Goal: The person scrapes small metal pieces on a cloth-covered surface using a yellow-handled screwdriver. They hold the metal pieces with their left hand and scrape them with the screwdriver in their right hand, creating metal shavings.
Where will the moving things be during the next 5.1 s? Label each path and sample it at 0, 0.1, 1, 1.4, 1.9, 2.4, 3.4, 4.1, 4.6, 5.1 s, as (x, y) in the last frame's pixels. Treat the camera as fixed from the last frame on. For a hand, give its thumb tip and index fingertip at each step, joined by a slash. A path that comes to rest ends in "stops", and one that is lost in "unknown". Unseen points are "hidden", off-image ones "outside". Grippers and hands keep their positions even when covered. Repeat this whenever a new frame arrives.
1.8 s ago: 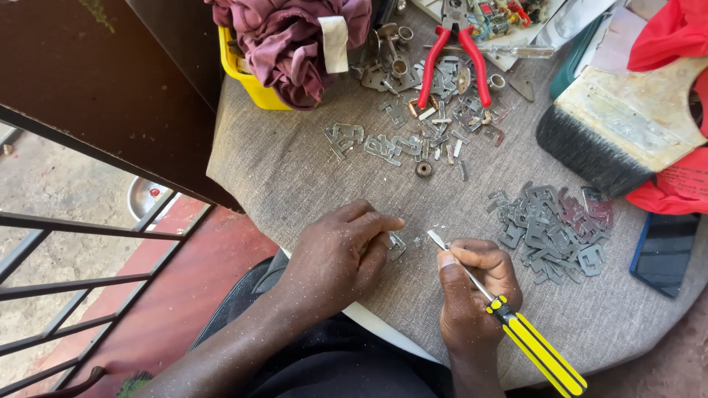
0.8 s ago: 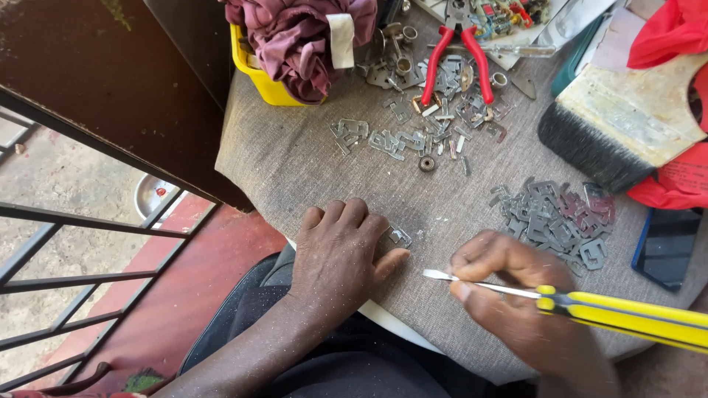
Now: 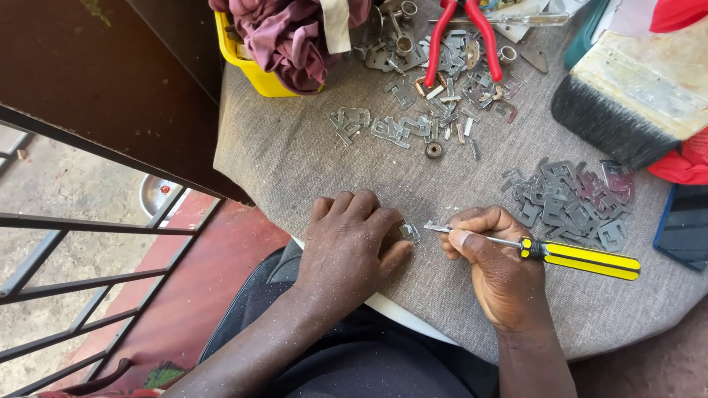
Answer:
yellow and black screwdriver: (538, 250) (539, 250) (500, 311) (496, 300) (499, 290) (490, 283) (487, 287) (490, 287) (489, 292) (517, 272)
right hand: (457, 237)/(468, 233) (458, 237)/(466, 234) (434, 257)/(442, 255) (431, 251)/(435, 249) (432, 245)/(435, 241) (429, 236)/(433, 235) (422, 244)/(424, 239) (425, 239)/(430, 239) (425, 244)/(428, 242) (435, 247)/(442, 242)

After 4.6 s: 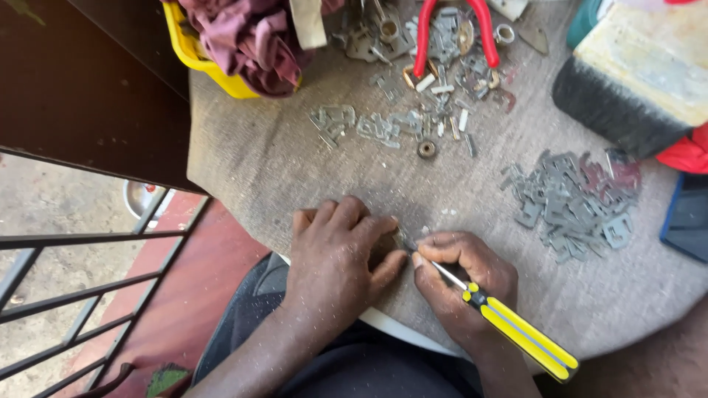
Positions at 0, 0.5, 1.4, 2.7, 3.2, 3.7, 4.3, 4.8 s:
yellow and black screwdriver: (489, 307) (519, 285) (483, 318) (483, 308) (503, 282) (510, 268) (506, 287) (479, 339)
left hand: (404, 255)/(391, 227) (402, 257)/(394, 227) (402, 251)/(390, 237) (395, 244)/(385, 230) (401, 254)/(393, 235) stops
right hand: (419, 255)/(422, 254) (430, 258)/(437, 252) (422, 266)/(431, 268) (416, 258)/(424, 260) (427, 262)/(429, 259) (431, 252)/(434, 252) (431, 255)/(435, 253) (419, 277)/(427, 277)

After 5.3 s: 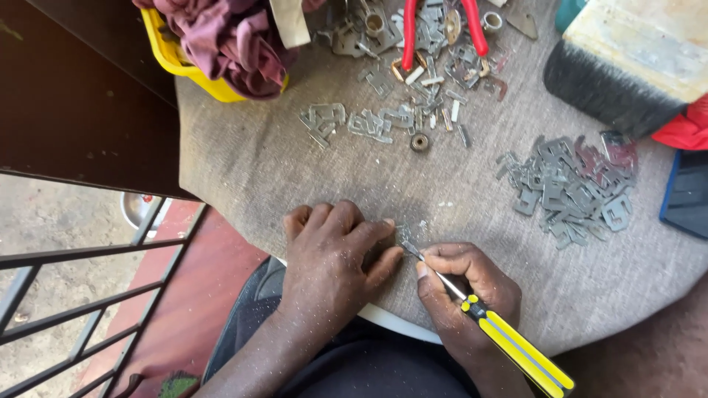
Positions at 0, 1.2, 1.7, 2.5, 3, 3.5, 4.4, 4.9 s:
yellow and black screwdriver: (486, 318) (498, 315) (491, 314) (487, 325) (517, 306) (524, 270) (508, 264) (518, 269)
right hand: (421, 266)/(425, 264) (429, 262)/(434, 264) (426, 260)/(431, 257) (421, 270)/(433, 269) (440, 269)/(442, 269) (443, 268)/(442, 261) (430, 273)/(429, 264) (438, 265)/(442, 261)

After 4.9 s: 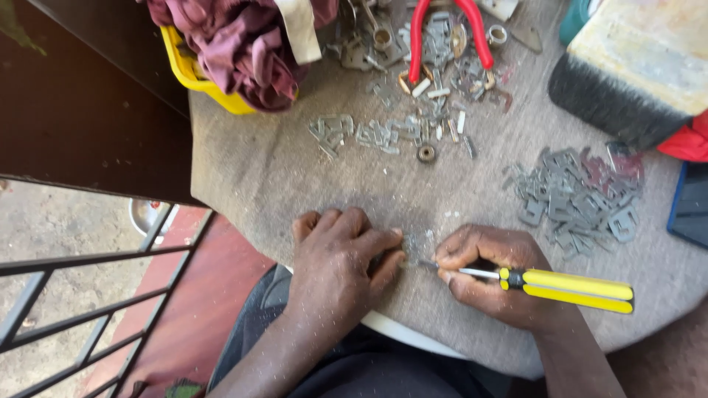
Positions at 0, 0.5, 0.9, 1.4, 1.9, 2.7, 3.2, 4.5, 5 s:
yellow and black screwdriver: (524, 281) (518, 281) (518, 282) (521, 286) (518, 287) (507, 277) (521, 269) (527, 316) (519, 314)
left hand: (404, 254)/(398, 241) (397, 239)/(394, 244) (396, 240)/(395, 241) (399, 242)/(397, 241) (401, 242)/(398, 244) (405, 260)/(397, 240) (405, 264)/(395, 242) (412, 266)/(405, 267) (413, 262)/(403, 270)
right hand: (444, 276)/(448, 272) (437, 277)/(439, 271) (435, 276)/(437, 271) (439, 280)/(439, 276) (437, 270)/(442, 267) (428, 264)/(427, 258) (436, 254)/(442, 252) (449, 271)/(453, 269) (442, 269)/(448, 273)

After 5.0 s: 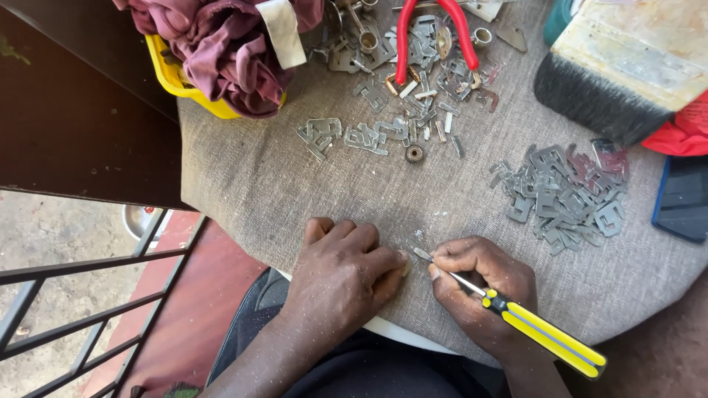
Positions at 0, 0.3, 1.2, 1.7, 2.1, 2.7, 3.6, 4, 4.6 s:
yellow and black screwdriver: (508, 311) (504, 309) (494, 287) (525, 323) (507, 333) (502, 317) (502, 313) (501, 309) (496, 296)
small flat notched metal plate: (408, 258) (407, 258) (406, 255) (409, 254) (412, 249) (409, 247) stops
left hand: (404, 263)/(394, 270) (399, 266)/(386, 274) (398, 271)/(388, 274) (398, 255)/(406, 236) (408, 258)/(396, 251) (407, 254)/(388, 259) (413, 256)/(397, 252) (411, 256)/(397, 251) (411, 258)/(399, 243)
right hand: (433, 269)/(439, 272) (430, 264)/(434, 262) (426, 254)/(427, 252) (446, 276)/(449, 277) (433, 280)/(440, 280) (433, 267)/(438, 269) (433, 263)/(438, 259) (431, 260)/(438, 259) (428, 251)/(431, 250)

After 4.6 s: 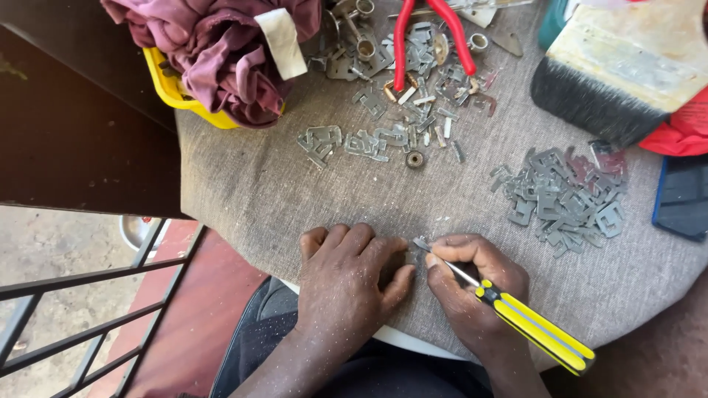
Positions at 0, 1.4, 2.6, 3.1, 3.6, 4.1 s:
yellow and black screwdriver: (500, 302) (502, 299) (518, 299) (510, 301) (556, 313) (536, 308)
small flat notched metal plate: (412, 250) (412, 260) (413, 259) (409, 258) (406, 256) (395, 255)
left hand: (413, 265)/(401, 250) (409, 276)/(408, 244) (410, 275)/(408, 247) (407, 273)/(405, 244) (402, 274)/(400, 252) (385, 272)/(388, 265)
right hand: (430, 257)/(433, 257) (429, 271)/(429, 266) (437, 277)/(440, 273) (429, 275)/(433, 273) (474, 260)/(484, 259) (455, 263)/(458, 263)

